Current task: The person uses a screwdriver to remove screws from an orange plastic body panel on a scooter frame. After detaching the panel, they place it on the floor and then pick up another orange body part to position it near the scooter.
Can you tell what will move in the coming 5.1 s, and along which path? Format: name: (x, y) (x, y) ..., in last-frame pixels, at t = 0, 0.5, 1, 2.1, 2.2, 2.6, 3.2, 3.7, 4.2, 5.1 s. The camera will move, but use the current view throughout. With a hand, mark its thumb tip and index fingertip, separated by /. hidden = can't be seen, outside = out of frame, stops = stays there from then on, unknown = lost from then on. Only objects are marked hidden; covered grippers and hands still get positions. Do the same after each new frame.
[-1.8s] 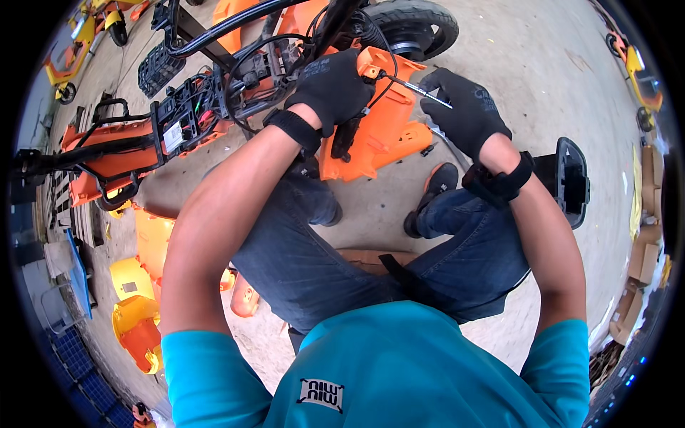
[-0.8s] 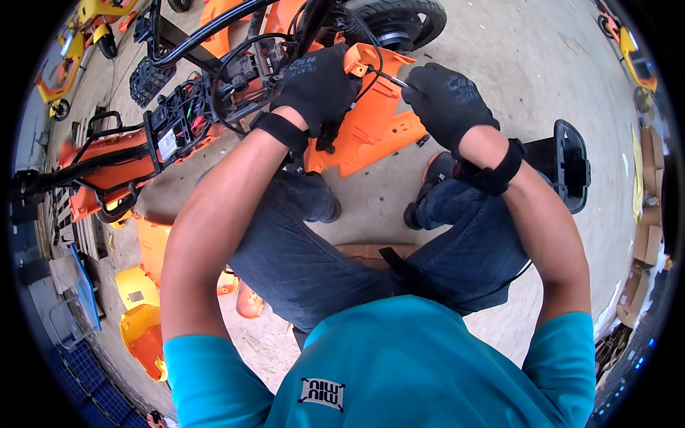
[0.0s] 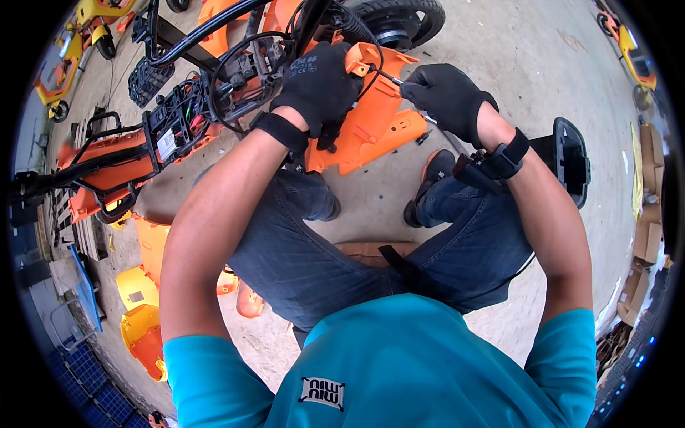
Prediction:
right hand: (405, 93)/(410, 93) (411, 95)/(410, 78) (401, 98)/(408, 90) (410, 93)/(412, 83) (406, 91)/(412, 87) (407, 100)/(411, 89) (404, 96)/(411, 93) (402, 93)/(408, 90) (411, 93)/(412, 78) (408, 96)/(411, 80)

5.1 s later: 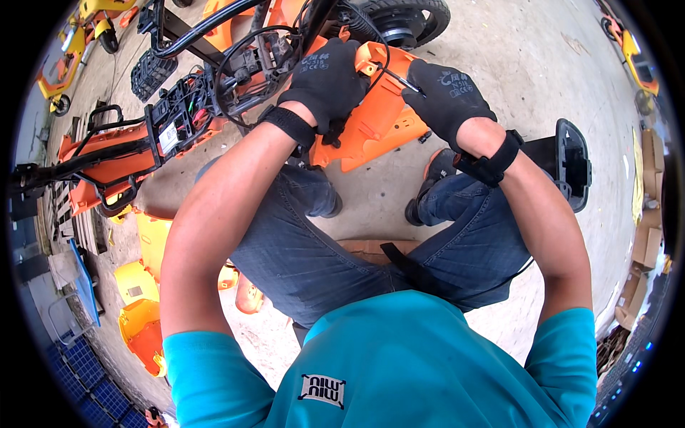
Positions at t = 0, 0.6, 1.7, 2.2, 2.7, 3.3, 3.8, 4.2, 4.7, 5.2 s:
orange body panel with black insert: (367, 109) (367, 110) (368, 110) (367, 110) (366, 110) (370, 107) (391, 97) (395, 99) (396, 92) (401, 81)
metal screwdriver: (408, 85) (409, 86) (407, 84) (408, 85) (405, 83) (404, 81) (459, 35) (457, 33) (468, 27) hidden
left hand: (369, 76)/(359, 53) (365, 76)/(360, 55) (370, 77)/(356, 47) (367, 77)/(359, 47) (368, 78)/(358, 49) (369, 78)/(360, 50) (371, 71)/(376, 50) (369, 66)/(374, 52) (366, 51)/(371, 44) (337, 63)/(356, 36)
right hand: (412, 93)/(416, 77) (412, 93)/(417, 82) (413, 94)/(414, 77) (407, 91)/(416, 80) (410, 92)/(413, 83) (408, 88)/(418, 84) (436, 46)/(449, 44) (437, 51)/(456, 33) (445, 36)/(468, 29) (452, 29)/(446, 38)

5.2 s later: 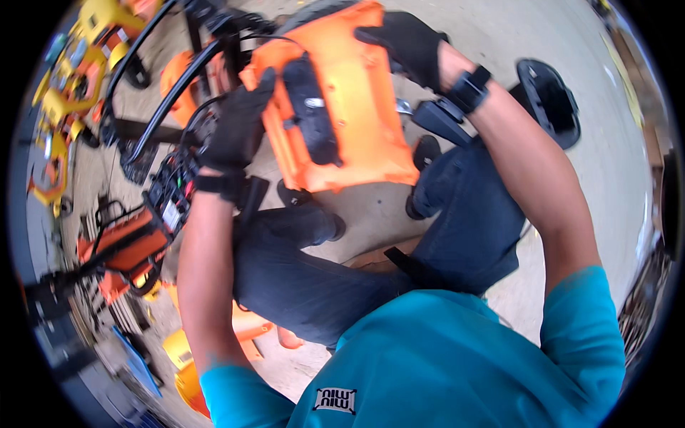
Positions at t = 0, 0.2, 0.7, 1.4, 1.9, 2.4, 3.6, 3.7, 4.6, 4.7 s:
orange body panel with black insert: (332, 103) (325, 89) (302, 102) (299, 127) (291, 122) (293, 105) (322, 91) (318, 92) (316, 114) (316, 113)
metal screwdriver: hidden hidden hidden (381, 81) (360, 165) (368, 186) outside outside (302, 54) (297, 58)
left hand: (272, 111)/(276, 81) (280, 101)/(286, 84) (272, 112)/(272, 101) (277, 107)/(278, 93) (267, 105)/(263, 88) (278, 88)/(276, 90) (288, 97)/(284, 87) (287, 97)/(283, 88) (292, 100)/(280, 96) (291, 100)/(279, 96)
right hand: (355, 32)/(357, 41) (355, 18)/(357, 27) (401, 9)/(403, 23) (386, 88)/(395, 81) (360, 171)/(358, 161) (378, 196)/(379, 193) outside outside (295, 90)/(294, 82) (290, 91)/(291, 79)

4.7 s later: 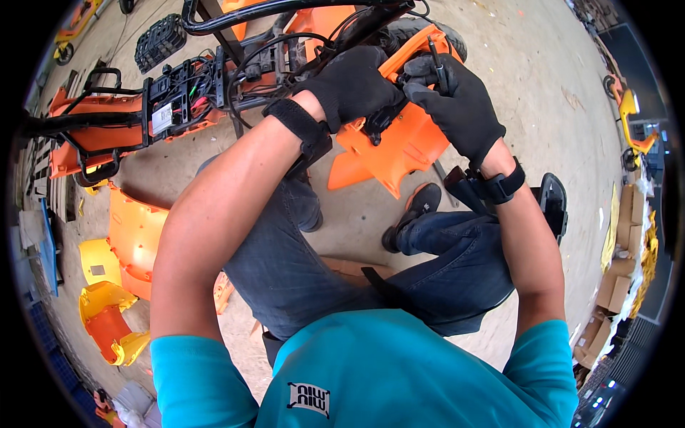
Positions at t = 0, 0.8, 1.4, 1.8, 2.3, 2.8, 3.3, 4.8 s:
metal screwdriver: (439, 68) (435, 70) (434, 75) (433, 78) (433, 96) (447, 115) (441, 114) (433, 116)
right hand: (413, 89)/(413, 78) (412, 90)/(413, 92) (411, 92)/(409, 96) (416, 98)/(410, 103) (445, 116)/(438, 105) (462, 133)/(460, 121) (455, 129)/(456, 121) (443, 129)/(447, 119)

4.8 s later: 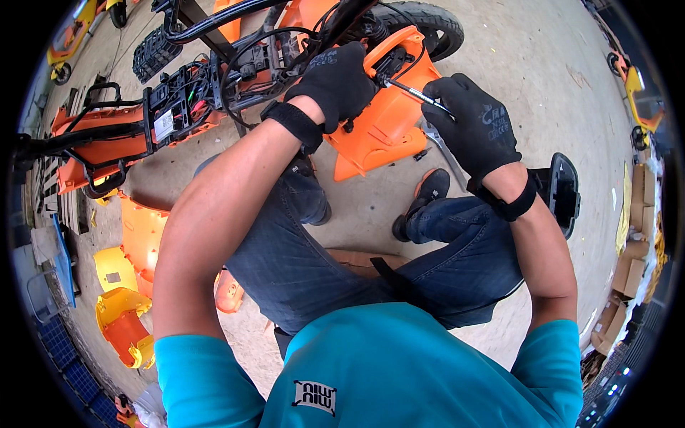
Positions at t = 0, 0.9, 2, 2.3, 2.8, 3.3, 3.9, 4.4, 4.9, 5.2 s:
metal screwdriver: (421, 96) (418, 100) (415, 100) (409, 102) (408, 102) (411, 101) stops
right hand: (433, 108)/(437, 98) (431, 112)/(435, 100) (426, 115)/(430, 104) (418, 115)/(423, 117) (416, 117)/(423, 108) (419, 114)/(425, 104) (418, 115)/(426, 105) (416, 117)/(424, 109) (412, 119)/(422, 120) (421, 115)/(424, 107)

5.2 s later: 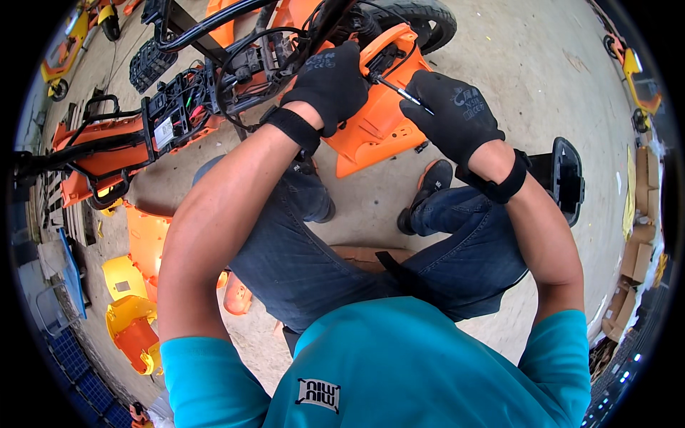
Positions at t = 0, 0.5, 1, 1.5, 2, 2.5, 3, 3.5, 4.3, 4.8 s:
right hand: (415, 104)/(418, 97) (410, 106)/(418, 99) (405, 102)/(414, 117) (409, 105)/(415, 97) (409, 107)/(413, 98) (404, 104)/(413, 113) (408, 107)/(413, 100) (412, 108)/(414, 94) (408, 109)/(412, 96) (404, 112)/(410, 113)

